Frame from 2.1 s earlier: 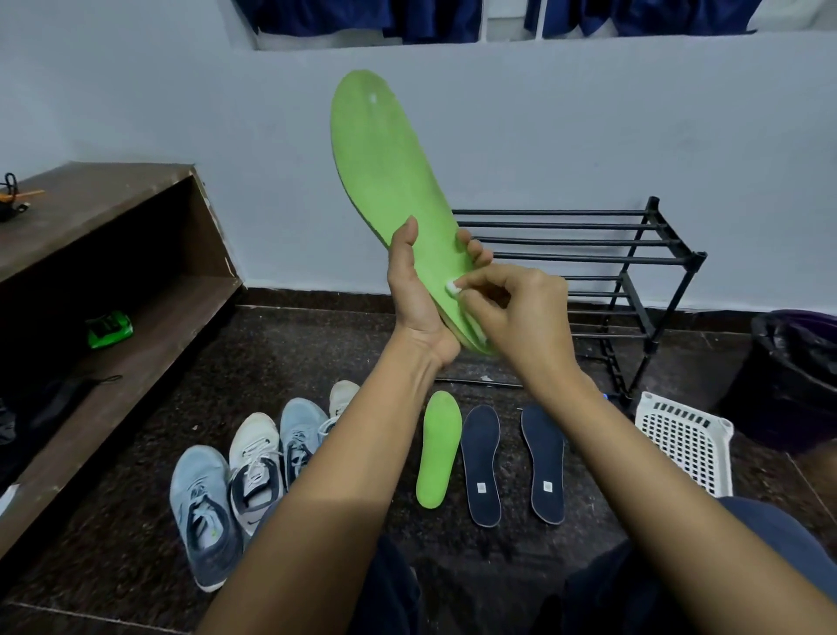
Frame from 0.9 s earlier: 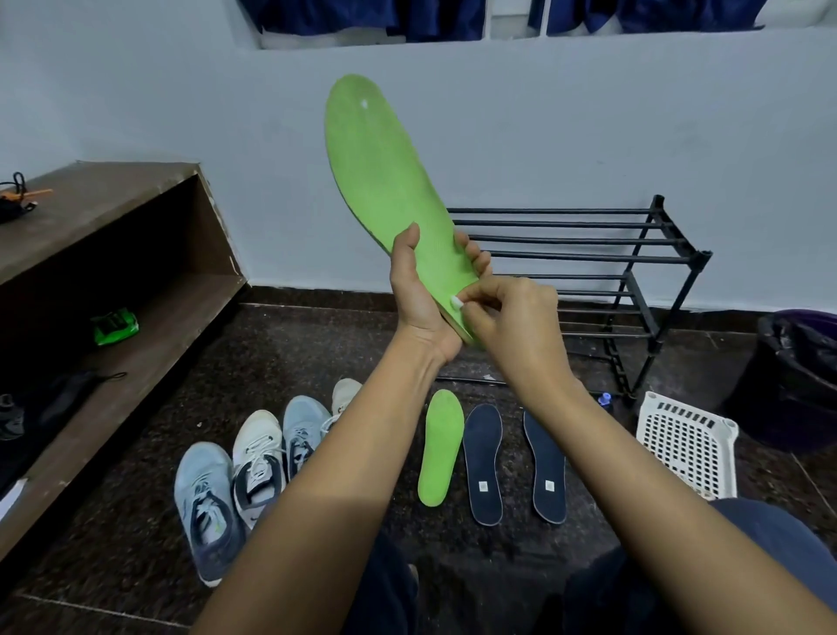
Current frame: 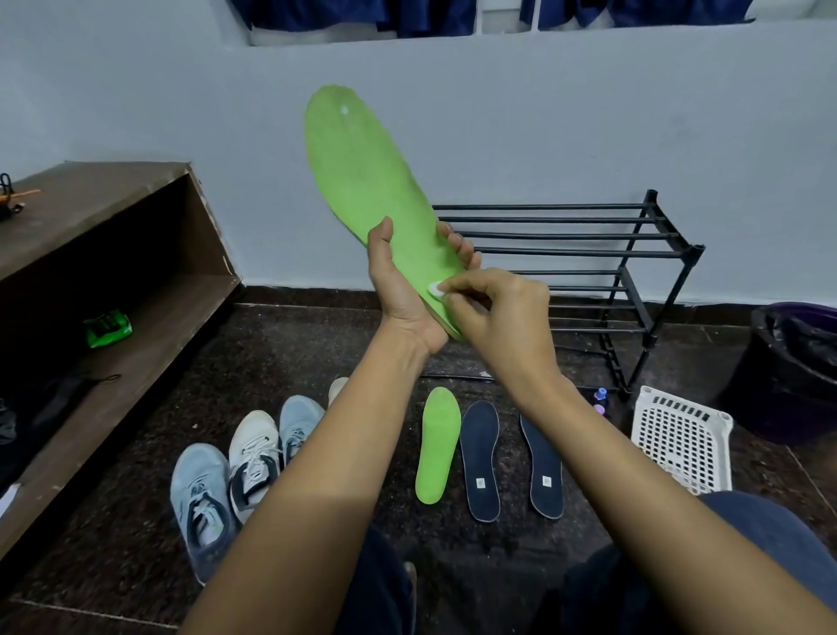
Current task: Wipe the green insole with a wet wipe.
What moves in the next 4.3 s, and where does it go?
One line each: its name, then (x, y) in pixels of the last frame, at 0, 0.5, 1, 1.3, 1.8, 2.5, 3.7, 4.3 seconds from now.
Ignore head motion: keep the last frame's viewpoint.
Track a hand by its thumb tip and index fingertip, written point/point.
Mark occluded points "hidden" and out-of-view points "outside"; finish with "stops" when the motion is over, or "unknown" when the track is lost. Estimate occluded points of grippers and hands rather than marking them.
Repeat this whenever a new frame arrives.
white wet wipe: (437, 289) (442, 285) (432, 289) (436, 293) (450, 282) (441, 284) (425, 311) (424, 303)
left hand: (401, 214)/(450, 234) (384, 211)/(453, 218) (404, 216)/(461, 227) (386, 214)/(444, 227) (413, 221)/(459, 240) (411, 221)/(459, 237) (391, 215)/(446, 228) (405, 217)/(459, 232)
right hand: (452, 295)/(440, 287) (456, 287)/(447, 286) (449, 292)/(431, 282) (449, 294)/(435, 289) (462, 284)/(452, 280) (454, 287)/(442, 282) (435, 309)/(424, 304) (438, 306)/(422, 298)

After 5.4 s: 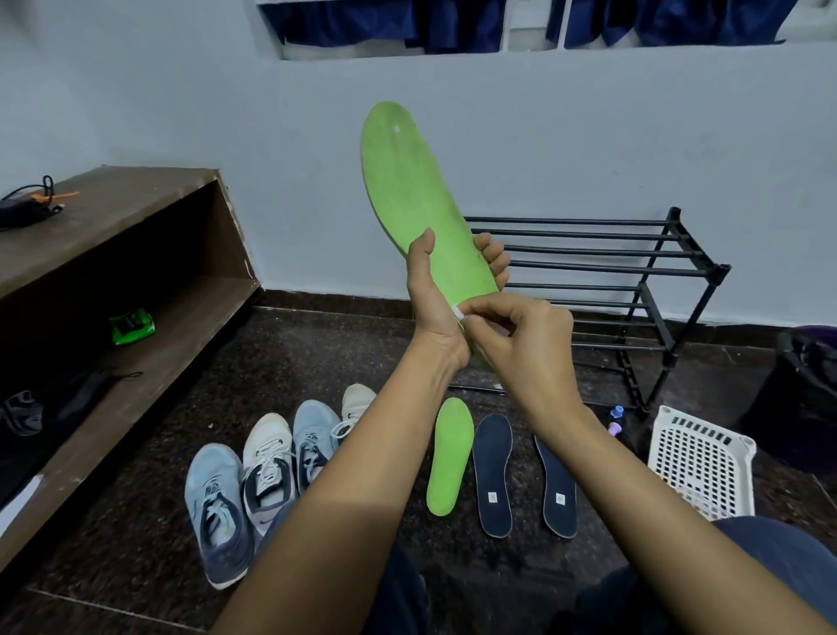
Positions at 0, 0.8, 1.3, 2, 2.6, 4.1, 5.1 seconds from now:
green insole: (434, 229) (422, 251) (440, 257) (438, 259) (449, 255) (456, 260) (413, 241)
white wet wipe: (459, 313) (452, 319) (463, 299) (462, 318) (475, 293) (482, 290) (454, 318)
left hand: (441, 229)/(493, 245) (416, 227)/(476, 246) (427, 231)/(492, 254) (434, 228)/(488, 245) (438, 227)/(496, 250) (446, 233)/(501, 258) (396, 216)/(459, 230)
right hand: (470, 316)/(459, 305) (458, 320)/(448, 313) (480, 304)/(465, 300) (477, 323)/(462, 316) (492, 304)/(479, 295) (499, 293)/(486, 288) (469, 322)/(454, 314)

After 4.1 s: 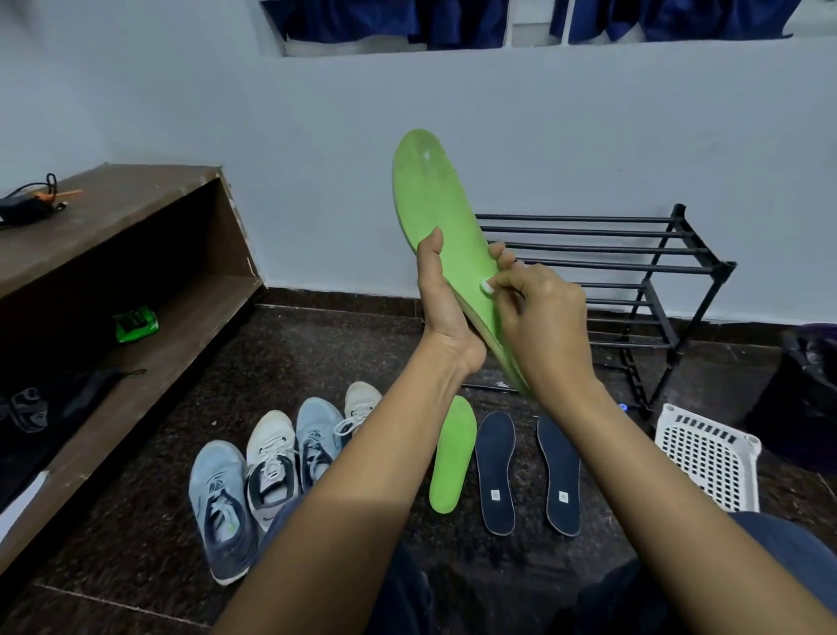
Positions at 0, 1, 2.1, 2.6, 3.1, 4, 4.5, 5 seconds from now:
green insole: (460, 257) (417, 238) (471, 271) (452, 267) (441, 262) (455, 265) (482, 263) (476, 257)
white wet wipe: (487, 287) (458, 315) (463, 292) (450, 305) (464, 309) (455, 313) (494, 273) (462, 289)
left hand: (450, 229)/(506, 255) (400, 213)/(463, 226) (478, 238)/(506, 257) (441, 231)/(490, 241) (426, 225)/(477, 233) (437, 227)/(492, 240) (479, 234)/(530, 246) (472, 232)/(517, 247)
right hand: (503, 290)/(490, 285) (473, 319)/(458, 311) (481, 295)/(464, 283) (467, 311)/(451, 297) (482, 315)/(464, 306) (471, 319)/(454, 311) (513, 282)/(497, 274) (477, 296)/(461, 282)

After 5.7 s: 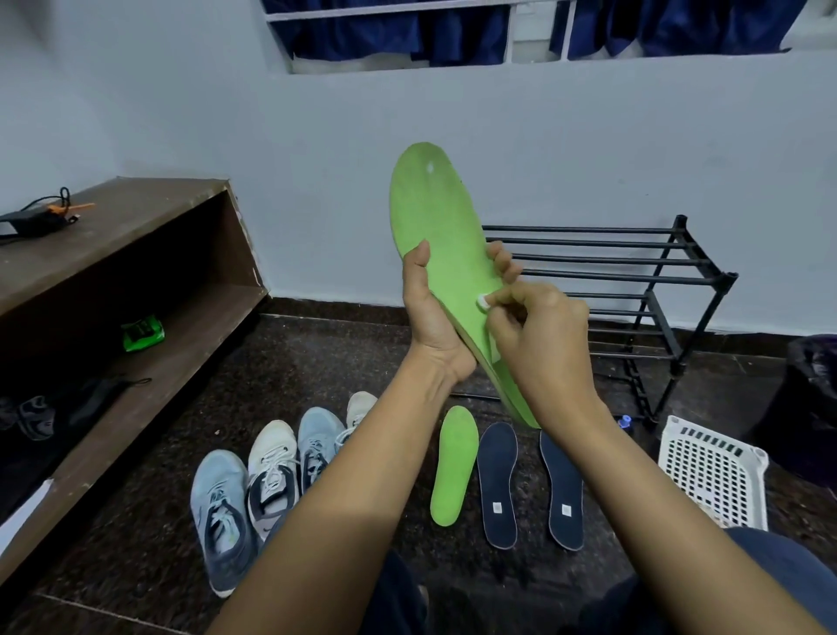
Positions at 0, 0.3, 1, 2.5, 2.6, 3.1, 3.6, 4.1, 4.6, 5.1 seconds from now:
green insole: (463, 279) (447, 284) (471, 299) (477, 303) (479, 306) (469, 295) (469, 303) (462, 294) (481, 307) (479, 314)
white wet wipe: (483, 301) (457, 330) (466, 307) (469, 300) (476, 294) (459, 315) (455, 312) (449, 322) (460, 305) (464, 306)
left hand: (440, 240)/(507, 251) (417, 236)/(485, 245) (458, 244)/(513, 267) (475, 254)/(514, 276) (481, 255)/(518, 279) (460, 242)/(504, 264) (456, 244)/(502, 263) (438, 228)/(502, 249) (466, 244)/(517, 267) (468, 257)/(515, 278)
right hand: (497, 307)/(486, 300) (463, 329)/(454, 322) (483, 315)/(467, 308) (484, 304)/(470, 295) (492, 297)/(478, 288) (468, 321)/(455, 308) (467, 320)/(453, 308) (459, 326)/(446, 316) (477, 311)/(461, 299) (482, 309)/(466, 299)

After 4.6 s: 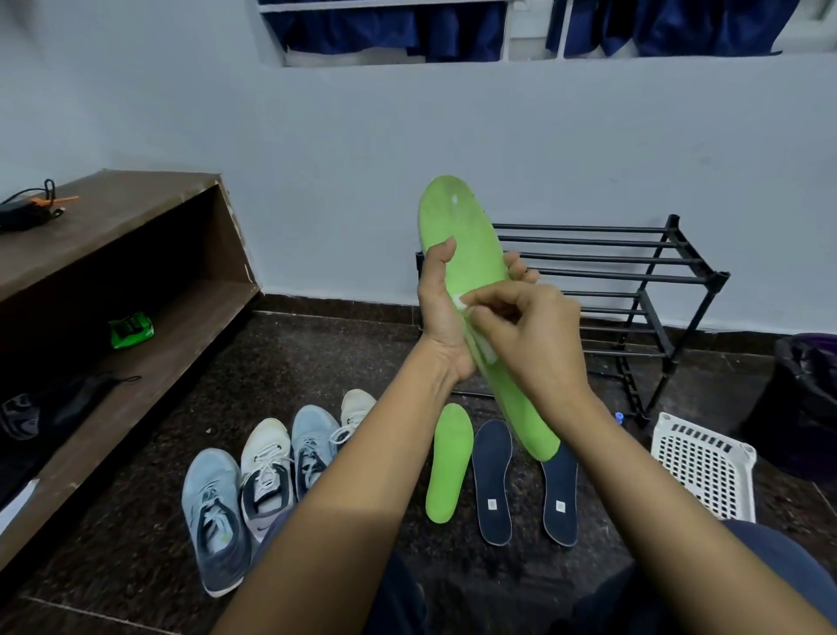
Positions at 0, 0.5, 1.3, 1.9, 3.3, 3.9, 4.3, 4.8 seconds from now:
green insole: (483, 304) (480, 311) (484, 318) (479, 321) (453, 292) (458, 296) (477, 307) (449, 286)
white wet wipe: (462, 302) (465, 303) (479, 298) (464, 309) (436, 325) (444, 328) (463, 290) (443, 337)
left hand: (468, 241)/(519, 264) (470, 253)/(516, 276) (469, 243)/(521, 274) (443, 234)/(519, 268) (414, 222)/(490, 253) (421, 227)/(497, 260) (441, 239)/(507, 269) (400, 221)/(483, 243)
right hand: (479, 308)/(463, 296) (483, 306)/(467, 296) (494, 304)/(482, 296) (482, 312)/(466, 306) (447, 329)/(436, 321) (456, 333)/(446, 322) (478, 297)/(465, 288) (455, 342)/(444, 333)

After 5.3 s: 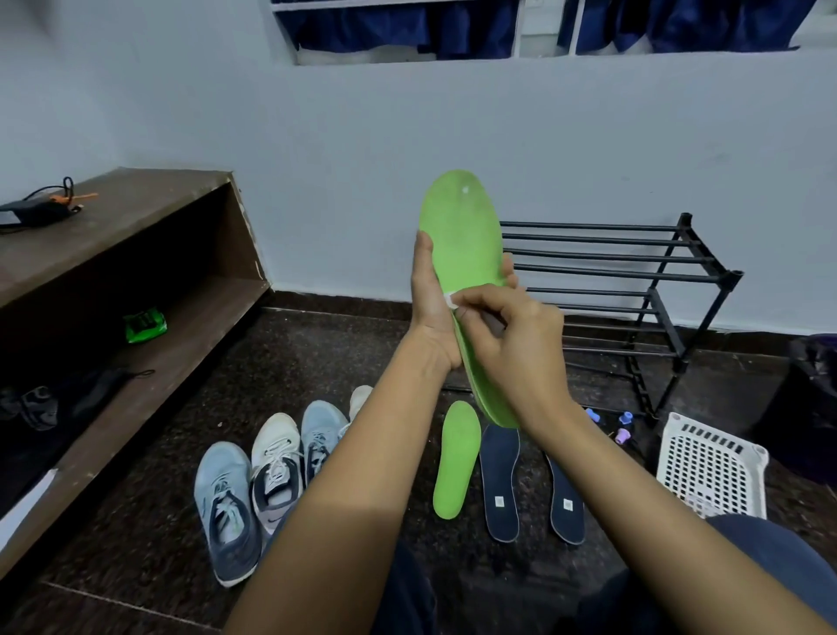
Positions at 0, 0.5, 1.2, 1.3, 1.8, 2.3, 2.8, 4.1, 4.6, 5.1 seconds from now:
green insole: (472, 291) (467, 284) (432, 272) (442, 270) (463, 290) (475, 292) (448, 279) (489, 303) (475, 295) (479, 305)
white wet wipe: (451, 301) (454, 308) (433, 344) (443, 342) (449, 313) (467, 305) (462, 336) (490, 298) (473, 314) (467, 322)
left hand: (432, 227)/(510, 258) (426, 225)/(503, 251) (381, 215)/(459, 232) (395, 213)/(473, 235) (425, 222)/(499, 257) (433, 233)/(504, 267) (401, 216)/(476, 244) (461, 230)/(522, 275) (436, 228)/(507, 267) (436, 230)/(515, 265)
right hand: (466, 307)/(454, 296) (469, 315)/(457, 303) (444, 348)/(436, 343) (454, 343)/(446, 335) (463, 319)/(454, 311) (482, 311)/(471, 302) (477, 343)/(466, 333) (505, 303)/(492, 296) (489, 321)/(473, 308) (485, 325)/(466, 316)

